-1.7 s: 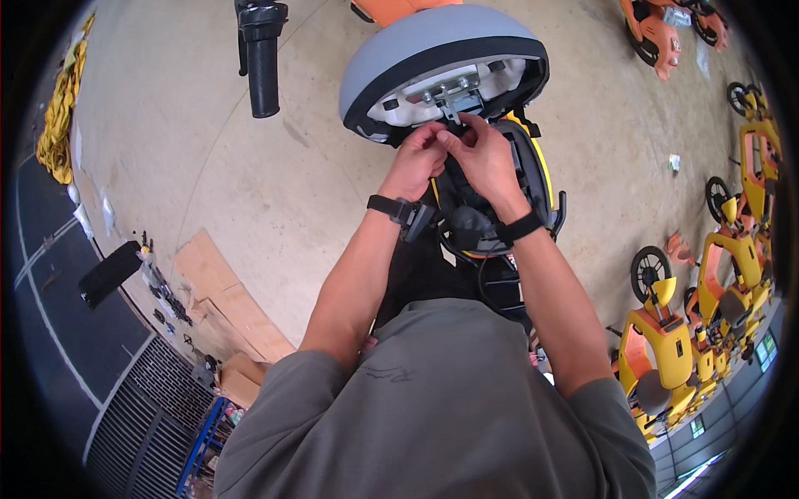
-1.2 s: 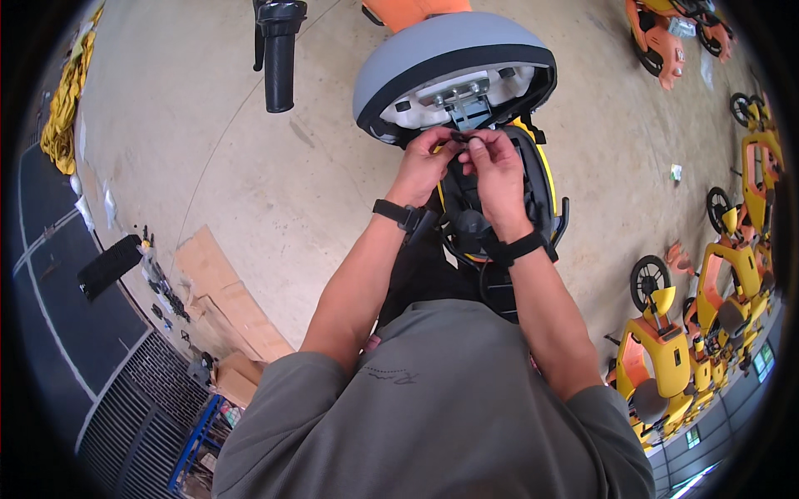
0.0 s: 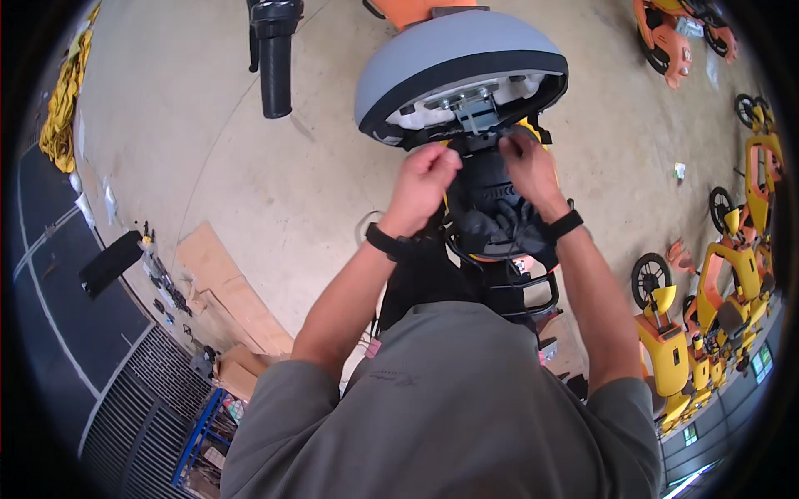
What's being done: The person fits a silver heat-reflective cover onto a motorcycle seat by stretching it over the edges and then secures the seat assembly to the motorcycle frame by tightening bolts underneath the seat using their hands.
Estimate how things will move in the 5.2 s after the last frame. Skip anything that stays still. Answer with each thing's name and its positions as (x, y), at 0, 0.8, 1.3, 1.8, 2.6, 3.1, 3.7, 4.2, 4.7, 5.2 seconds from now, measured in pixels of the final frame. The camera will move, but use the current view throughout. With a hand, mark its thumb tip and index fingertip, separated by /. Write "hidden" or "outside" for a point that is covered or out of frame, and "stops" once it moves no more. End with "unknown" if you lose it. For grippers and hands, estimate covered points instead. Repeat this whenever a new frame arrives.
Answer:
left hand: (453, 154)/(456, 166) (478, 138)/(479, 143) (477, 140)/(477, 141) (480, 143)/(478, 142) (475, 134)/(475, 131) (477, 145)/(482, 139) (469, 137)/(470, 140) (468, 136)/(466, 136) (468, 138)/(468, 140) (467, 142)/(469, 143)
right hand: (505, 140)/(508, 143) (478, 150)/(482, 155) (499, 151)/(503, 146) (502, 152)/(499, 159) (487, 147)/(492, 145) (499, 141)/(499, 143) (480, 135)/(476, 138) (478, 135)/(479, 138) (474, 135)/(477, 139) (476, 143)/(474, 141)

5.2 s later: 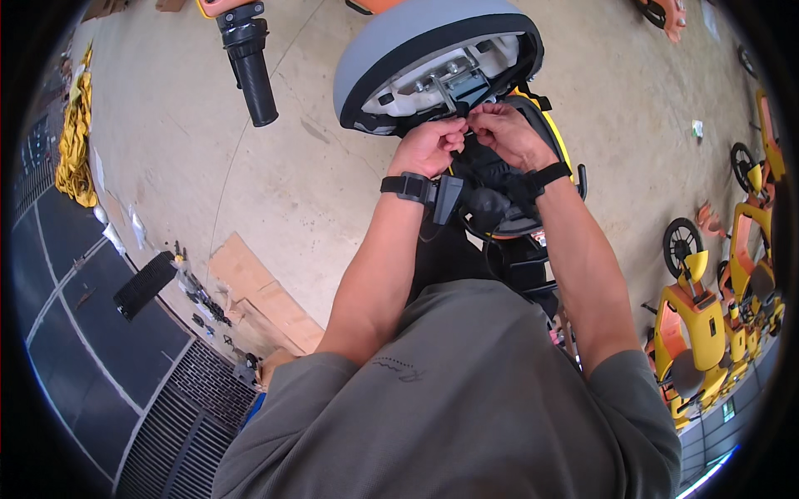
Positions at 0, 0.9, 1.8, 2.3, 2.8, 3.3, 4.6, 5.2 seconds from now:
left hand: (461, 121)/(463, 122) (469, 119)/(470, 122) (469, 120)/(467, 121) (466, 118)/(461, 117) (467, 123)/(464, 121) (458, 114)/(461, 116) (403, 139)/(390, 136) (393, 130)/(396, 127)
right hand: (470, 121)/(468, 120) (479, 124)/(477, 120) (479, 124)/(475, 120) (476, 124)/(472, 122) (478, 125)/(476, 123) (478, 103)/(475, 110) (521, 97)/(521, 100) (535, 97)/(524, 104)

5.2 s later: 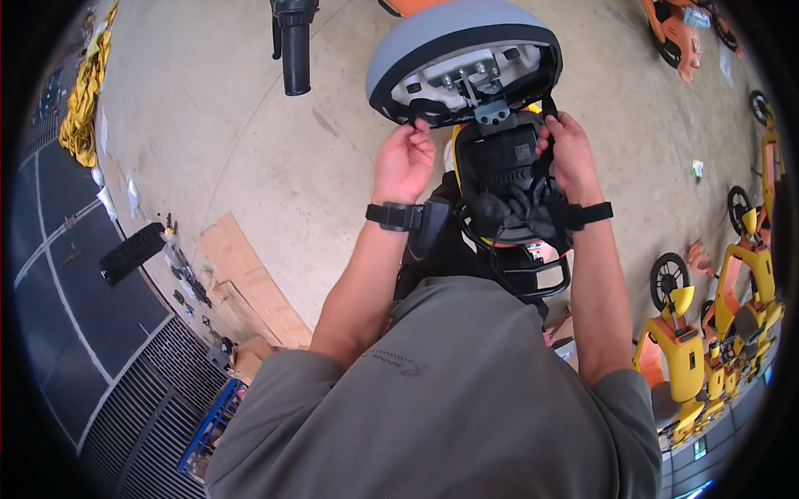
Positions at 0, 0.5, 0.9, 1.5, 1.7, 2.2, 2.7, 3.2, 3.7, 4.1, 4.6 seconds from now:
silver-grey seat cover with black ties: (461, 24) (461, 23) (462, 25) (467, 27) (464, 28) (467, 36) (465, 35) (463, 34) (463, 37) (471, 44) (465, 43)
left hand: (411, 128)/(415, 125) (445, 121)/(447, 122) (454, 116)/(462, 114) (461, 104)/(469, 102) (466, 103)/(477, 101) (483, 101)/(486, 91) (487, 97)/(485, 97) (462, 141)/(473, 134) (473, 99)/(481, 99) (487, 123)/(484, 128) (466, 103)/(468, 108)
right hand: (549, 116)/(538, 121) (506, 128)/(509, 139) (476, 137)/(478, 139) (512, 108)/(513, 106) (520, 92)/(516, 97) (520, 94)/(512, 95) (522, 96)/(510, 94) (489, 113)/(488, 124) (487, 192)/(492, 190) (509, 120)/(506, 121) (488, 113)/(482, 105)

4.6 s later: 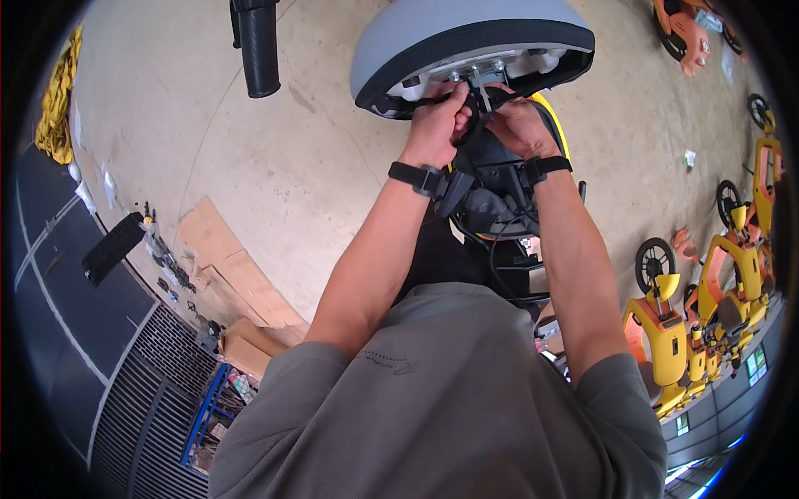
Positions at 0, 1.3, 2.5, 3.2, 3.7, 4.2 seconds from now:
left hand: (466, 87)/(468, 92) (491, 101)/(501, 108) (444, 91)/(453, 89) (470, 96)/(474, 104) (470, 99)/(469, 106) (469, 107)/(473, 121)
right hand: (488, 97)/(482, 87) (483, 149)/(486, 153) (612, 111)/(608, 115) (518, 92)/(504, 93) (474, 121)/(477, 114) (517, 86)/(502, 89)

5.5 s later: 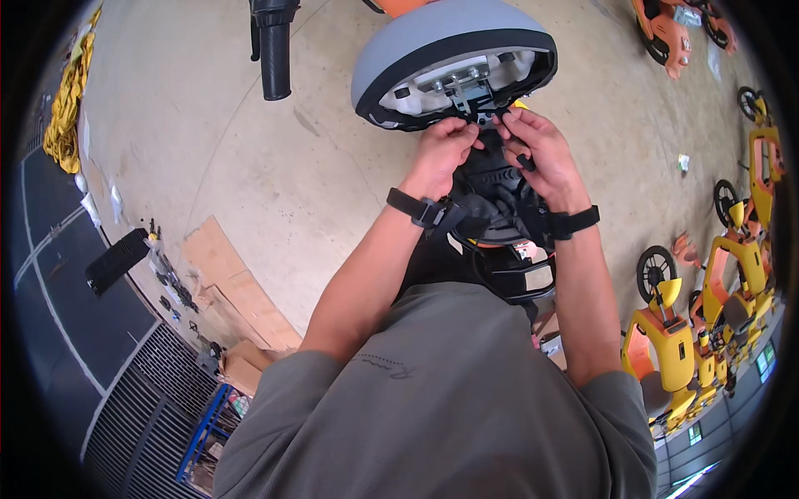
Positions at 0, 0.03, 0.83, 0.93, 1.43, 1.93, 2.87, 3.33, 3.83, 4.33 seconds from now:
silver-grey seat cover with black ties: (449, 26) (451, 26) (449, 26) (449, 27) (450, 33) (470, 85) (453, 42) (454, 38) stops
hinged motorcycle seat: (454, 64) (454, 64) (454, 64) (454, 64) (454, 64) (470, 94) (458, 65) stops
left hand: (477, 128)/(480, 131) (479, 127)/(481, 130) (452, 118)/(461, 123) (447, 114)/(454, 117) (450, 104)/(463, 110) (485, 136)/(495, 139) (480, 116)/(482, 127) (481, 128)/(485, 135) (474, 120)/(481, 123) (473, 122)/(469, 126)
right hand: (510, 114)/(506, 122) (509, 116)/(506, 123) (528, 98)/(523, 103) (517, 92)/(515, 99) (503, 96)/(508, 96) (492, 124)/(496, 135) (480, 128)/(485, 132) (492, 128)/(499, 128) (484, 141)/(485, 145) (482, 121)/(477, 126)

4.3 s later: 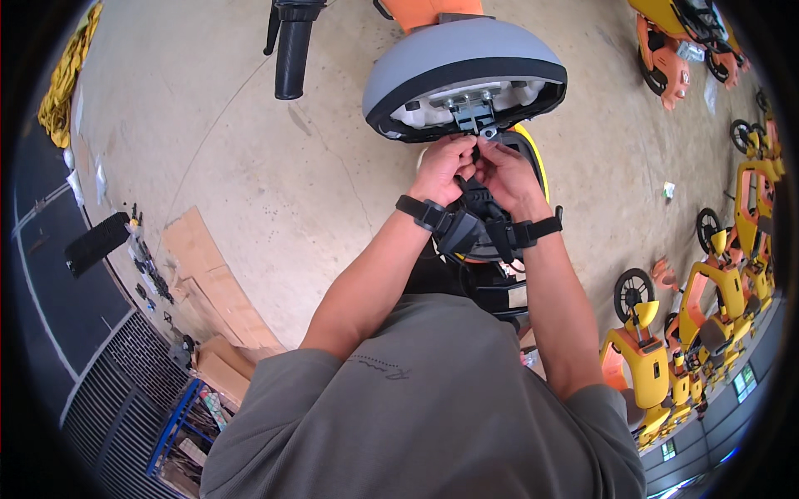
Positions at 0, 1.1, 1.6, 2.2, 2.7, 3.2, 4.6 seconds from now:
silver-grey seat cover with black ties: (462, 50) (462, 43) (446, 37) (446, 43) (450, 36) (471, 40) (482, 174)
hinged motorcycle seat: (464, 81) (464, 81) (464, 81) (464, 81) (464, 81) (464, 81) (481, 178)
left hand: (473, 139)/(469, 143) (455, 133)/(452, 140) (437, 131)/(433, 137) (442, 138)/(435, 144) (431, 127)/(427, 136) (396, 168)/(372, 137) (422, 199)/(434, 209)
right hand: (482, 140)/(476, 143) (460, 141)/(455, 141) (449, 137)/(448, 137) (448, 145)/(446, 142) (468, 123)/(463, 129) (529, 145)/(520, 136) (649, 284)/(636, 266)

